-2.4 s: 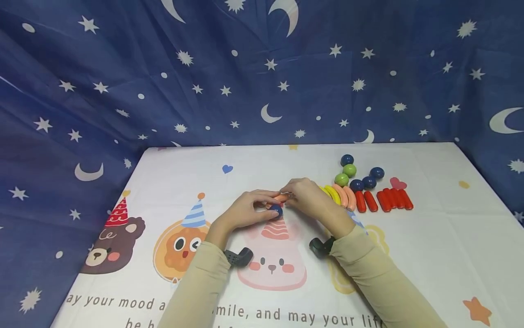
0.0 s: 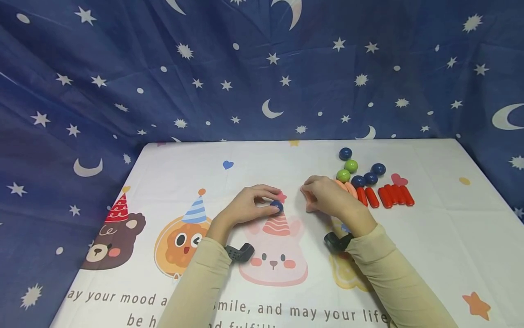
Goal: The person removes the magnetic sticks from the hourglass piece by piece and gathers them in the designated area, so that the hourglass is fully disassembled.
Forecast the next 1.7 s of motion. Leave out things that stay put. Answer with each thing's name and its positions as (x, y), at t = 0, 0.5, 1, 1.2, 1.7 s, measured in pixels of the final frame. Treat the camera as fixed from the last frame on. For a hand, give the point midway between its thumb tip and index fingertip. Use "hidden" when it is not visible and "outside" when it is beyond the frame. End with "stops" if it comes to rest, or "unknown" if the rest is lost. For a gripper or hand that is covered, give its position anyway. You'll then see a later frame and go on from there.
right hand: (303, 200) (280, 201) stops

